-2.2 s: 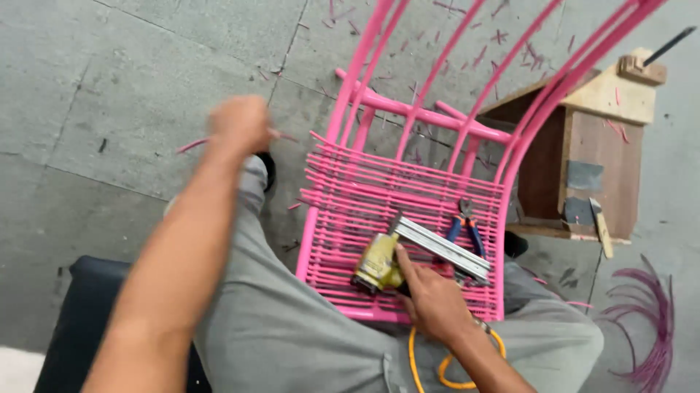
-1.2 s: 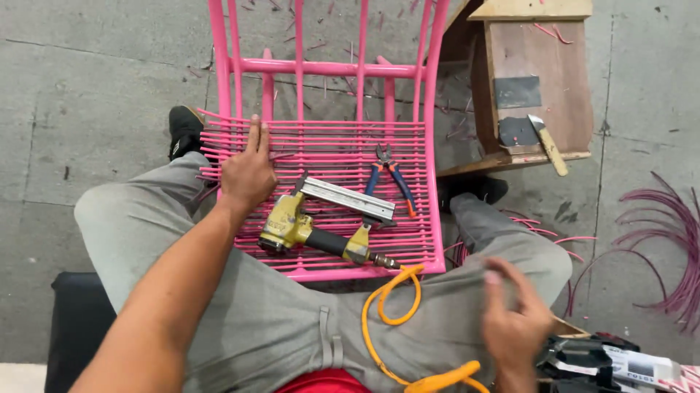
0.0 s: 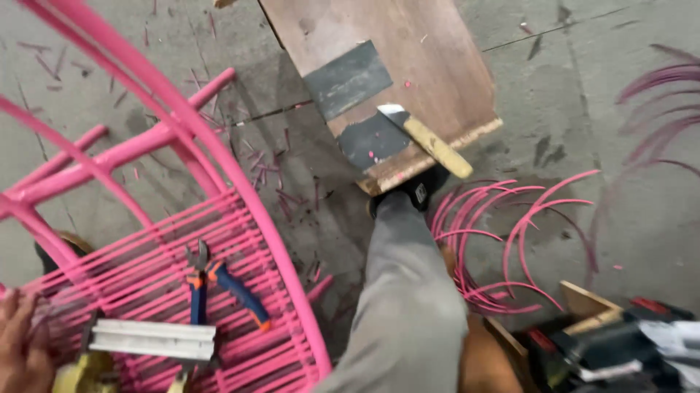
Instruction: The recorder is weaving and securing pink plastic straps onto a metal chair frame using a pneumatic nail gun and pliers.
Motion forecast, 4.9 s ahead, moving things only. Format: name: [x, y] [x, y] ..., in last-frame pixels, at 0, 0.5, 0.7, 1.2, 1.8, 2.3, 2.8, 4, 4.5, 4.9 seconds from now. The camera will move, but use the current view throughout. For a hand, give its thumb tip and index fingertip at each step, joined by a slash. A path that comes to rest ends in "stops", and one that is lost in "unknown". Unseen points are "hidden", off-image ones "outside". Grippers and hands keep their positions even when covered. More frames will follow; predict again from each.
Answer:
pink metal chair frame: [142, 240] [119, 235] [127, 247] [90, 285] stops
left hand: [45, 326]/[31, 299] [64, 320]/[62, 293] [32, 337]/[25, 308] outside outside outside outside outside outside outside
right hand: [425, 250]/[428, 249] [408, 277]/[410, 272] [374, 290]/[375, 283] [467, 309]/[467, 300] outside unknown

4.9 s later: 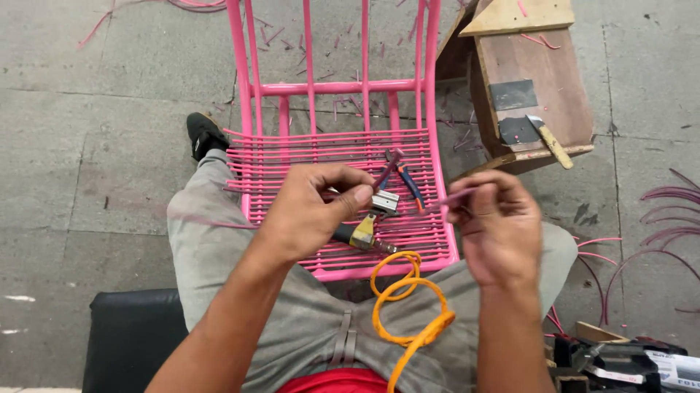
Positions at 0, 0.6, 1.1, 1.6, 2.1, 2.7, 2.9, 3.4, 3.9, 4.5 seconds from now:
pink metal chair frame: [337, 144] [337, 144] [337, 144] [337, 144] [324, 136] [328, 145] stops
yellow pneumatic nail gun: [355, 226] [355, 226] [355, 226] [355, 226] [355, 226] [355, 226] [364, 190] [362, 198] [423, 170] [434, 100]
purple plastic strap: [235, 226] [258, 284] [295, 221] [309, 157] [306, 128] [301, 140] [307, 166] [323, 129] [326, 131] [335, 129]
purple plastic strap: [421, 210] [258, 284] [295, 221] [309, 157] [306, 128] [301, 140] [307, 166] [323, 129] [333, 131] [342, 128]
left hand: [370, 193]/[376, 188] [382, 185]/[379, 176] [415, 152]/[412, 148] [400, 116]/[397, 116] [398, 119]/[391, 118] [396, 119]/[393, 117] [397, 117]/[391, 115] [394, 120]/[390, 116] [392, 125]/[393, 120] [399, 124]/[398, 120]
right hand: [484, 186]/[475, 178] [416, 172]/[416, 166] [428, 149]/[427, 147] [445, 123]/[440, 124] [409, 119]/[412, 120] [352, 220]/[359, 220] [340, 233]/[339, 226] [313, 226]/[309, 217] [432, 208]/[433, 201] [428, 129]/[432, 131]

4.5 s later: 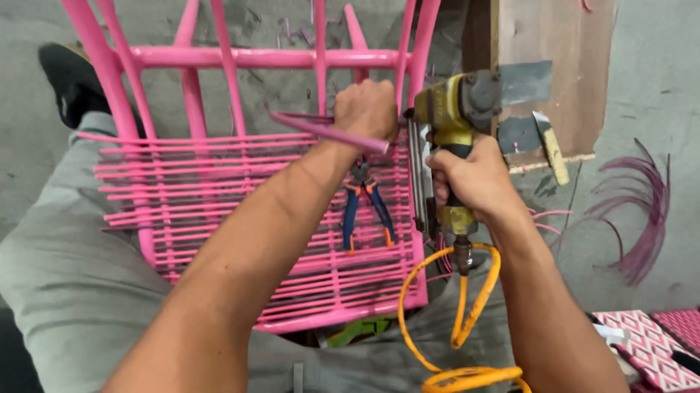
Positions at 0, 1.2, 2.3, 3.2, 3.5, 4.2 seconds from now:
yellow pneumatic nail gun: [451, 136] [445, 161] [451, 155] [454, 158] [456, 154] [496, 194]
purple plastic strap: [284, 118] [282, 115] [285, 91] [279, 83] [267, 75] [261, 77]
purple plastic strap: [295, 117] [308, 125] [317, 121] [314, 121] [315, 116] [306, 119]
right hand: [427, 163]/[433, 167] [422, 177]/[424, 174] [427, 173]/[428, 169] [429, 174]/[426, 168] [427, 171]/[430, 179] [464, 200]/[468, 209]

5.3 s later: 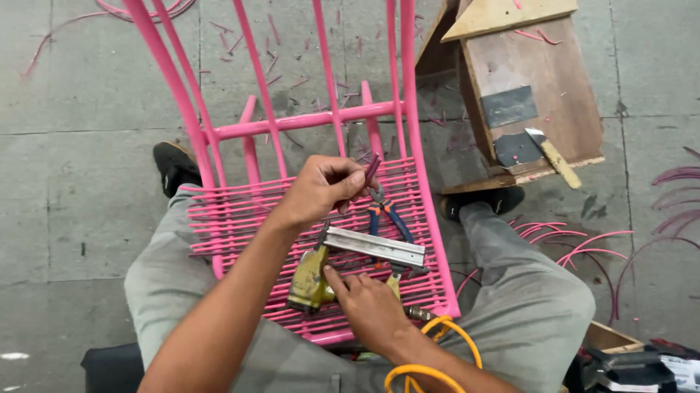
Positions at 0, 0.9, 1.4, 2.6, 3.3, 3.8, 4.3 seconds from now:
yellow pneumatic nail gun: [334, 273] [370, 289] stops
purple plastic strap: [369, 175] [465, 248] outside outside outside [257, 379] [283, 235]
purple plastic strap: [366, 172] [389, 290] outside outside outside [283, 354] [301, 201]
left hand: [365, 178]/[371, 187] [374, 210]/[387, 211] outside outside/[384, 375] [392, 338]/[391, 321] [417, 253]/[421, 245] [397, 148]/[392, 148]
right hand: [352, 305]/[332, 268] [434, 260]/[420, 247] [501, 337]/[467, 340] outside/[355, 382] [406, 319]/[403, 301] [440, 239]/[436, 228] [443, 160]/[436, 158]

